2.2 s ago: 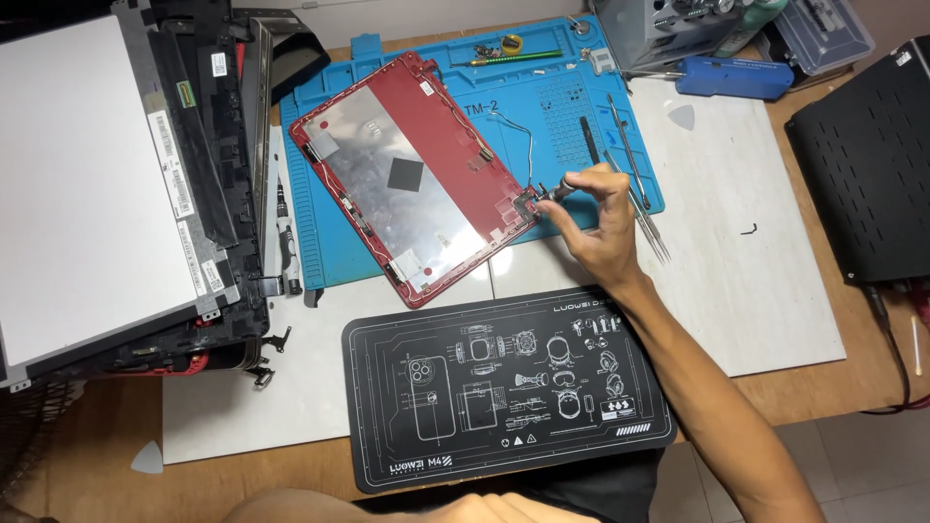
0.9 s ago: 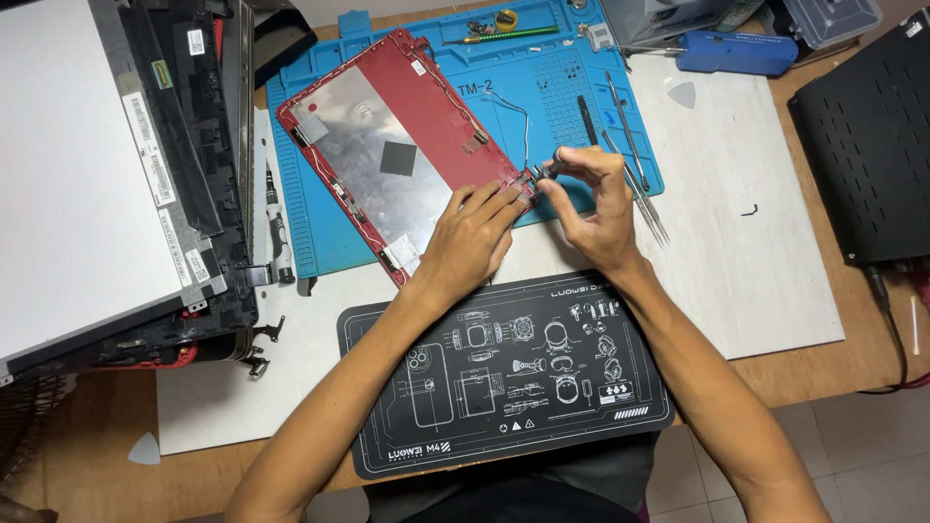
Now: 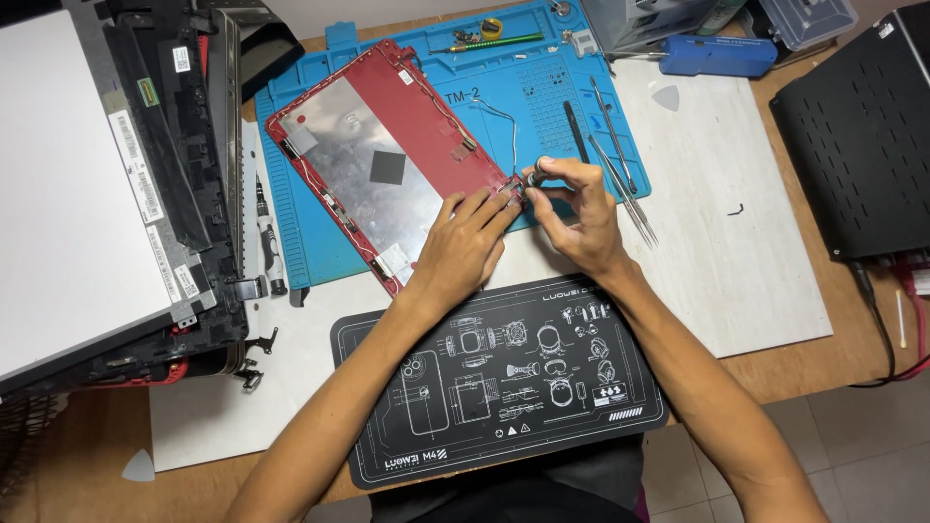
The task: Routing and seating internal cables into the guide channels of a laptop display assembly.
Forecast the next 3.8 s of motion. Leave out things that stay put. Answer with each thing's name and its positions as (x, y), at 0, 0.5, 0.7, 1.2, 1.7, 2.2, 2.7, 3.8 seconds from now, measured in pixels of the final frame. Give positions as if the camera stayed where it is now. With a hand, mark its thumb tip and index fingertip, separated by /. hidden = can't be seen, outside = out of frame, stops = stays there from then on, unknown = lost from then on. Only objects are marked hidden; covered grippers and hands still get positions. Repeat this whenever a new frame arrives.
black and silver precision screwdriver: (533, 177) (530, 183) (535, 182) (536, 181) (533, 172) (533, 170) (536, 170) (595, 147)
left hand: (501, 232)/(519, 209) (501, 233)/(518, 210) (501, 233)/(519, 211) (502, 232)/(518, 213) (500, 233)/(517, 214) (496, 233)/(512, 218) (492, 228)/(510, 218) (480, 220)/(500, 200)
right hand: (533, 192)/(546, 163) (518, 196)/(537, 168) (526, 194)/(549, 169) (522, 197)/(547, 169) (526, 189)/(544, 153) (532, 187)/(544, 153) (529, 184)/(548, 153) (564, 148)/(586, 142)

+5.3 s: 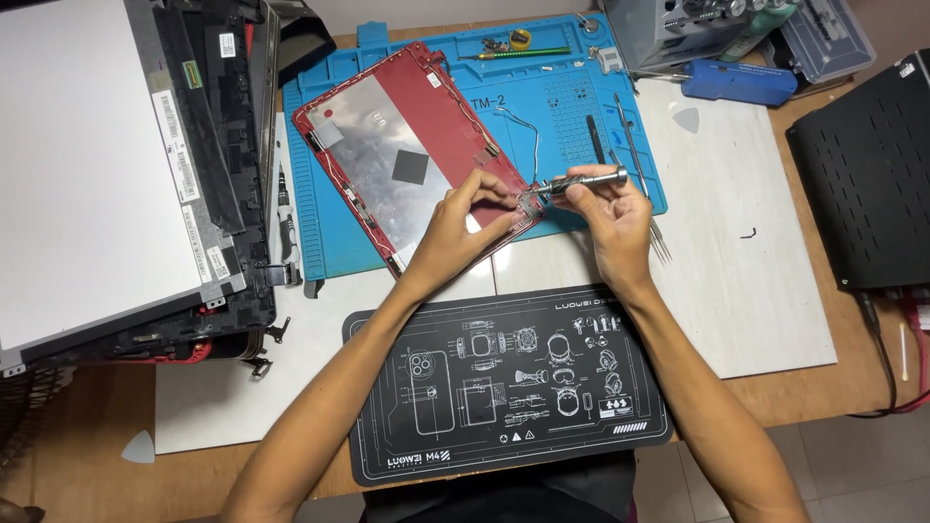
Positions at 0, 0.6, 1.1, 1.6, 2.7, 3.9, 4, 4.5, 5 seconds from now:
black and silver precision screwdriver: (575, 182) (566, 187) (568, 188) (574, 190) (552, 201) (545, 201) stops
left hand: (521, 219)/(506, 195) (510, 206)/(510, 204) (511, 205)/(517, 204) (515, 206)/(521, 208) (516, 242)/(525, 183) (522, 228)/(522, 224) stops
right hand: (568, 186)/(571, 170) (562, 193)/(566, 175) (559, 193)/(563, 172) (564, 197)/(572, 178) (545, 216)/(565, 190) (529, 221)/(553, 195) (539, 210)/(555, 185) (526, 222)/(554, 197) (533, 221)/(553, 191)

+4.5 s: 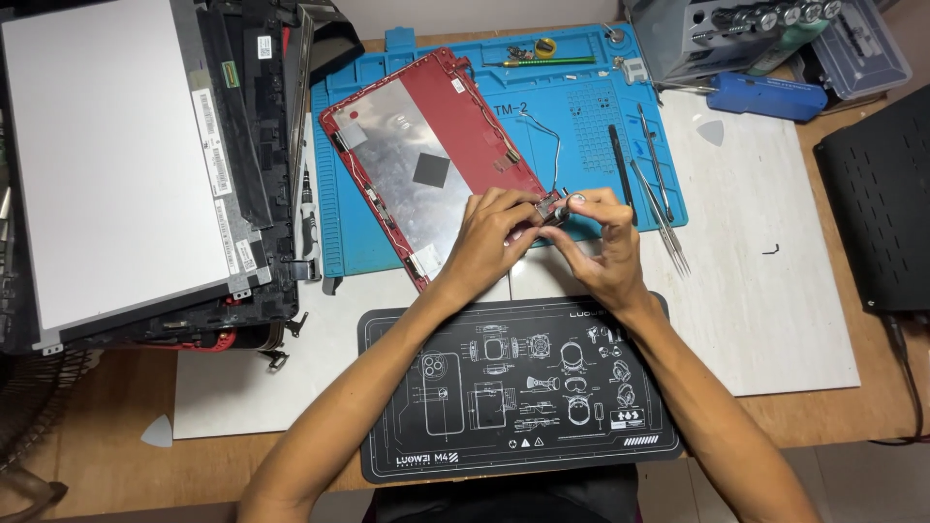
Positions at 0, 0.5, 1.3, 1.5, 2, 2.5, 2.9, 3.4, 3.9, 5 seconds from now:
black and silver precision screwdriver: (562, 211) (559, 209) (562, 204) (564, 202) (564, 205) (564, 208) (558, 209) (570, 202) (666, 114) (648, 142)
right hand: (544, 229)/(573, 205) (551, 228)/(573, 199) (559, 216)/(578, 188) (558, 218)/(578, 193) (556, 221)/(577, 188) (550, 223)/(577, 195) (546, 224)/(563, 195) (552, 218)/(586, 175) (649, 117)/(661, 101) (645, 145)/(654, 128)

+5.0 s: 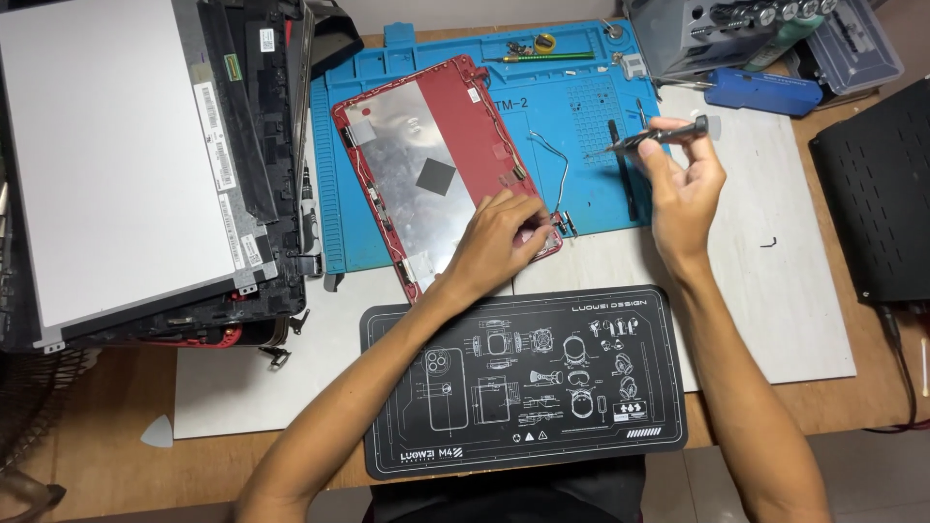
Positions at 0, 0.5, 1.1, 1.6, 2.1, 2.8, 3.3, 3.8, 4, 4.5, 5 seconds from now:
black and silver precision screwdriver: (651, 137) (601, 189) (601, 191) (602, 198) (599, 196) (576, 207) stops
left hand: (548, 234)/(544, 232) (548, 225)/(547, 208) (544, 221)/(546, 215) (544, 221)/(546, 218) (553, 235)/(551, 209) (545, 234)/(549, 223) stops
right hand: (649, 140)/(657, 123) (596, 199)/(604, 178) (590, 200)/(595, 177) (592, 201)/(603, 183) (593, 205)/(644, 180) (572, 221)/(597, 190) (565, 223)/(591, 195) (568, 214)/(588, 189) stops

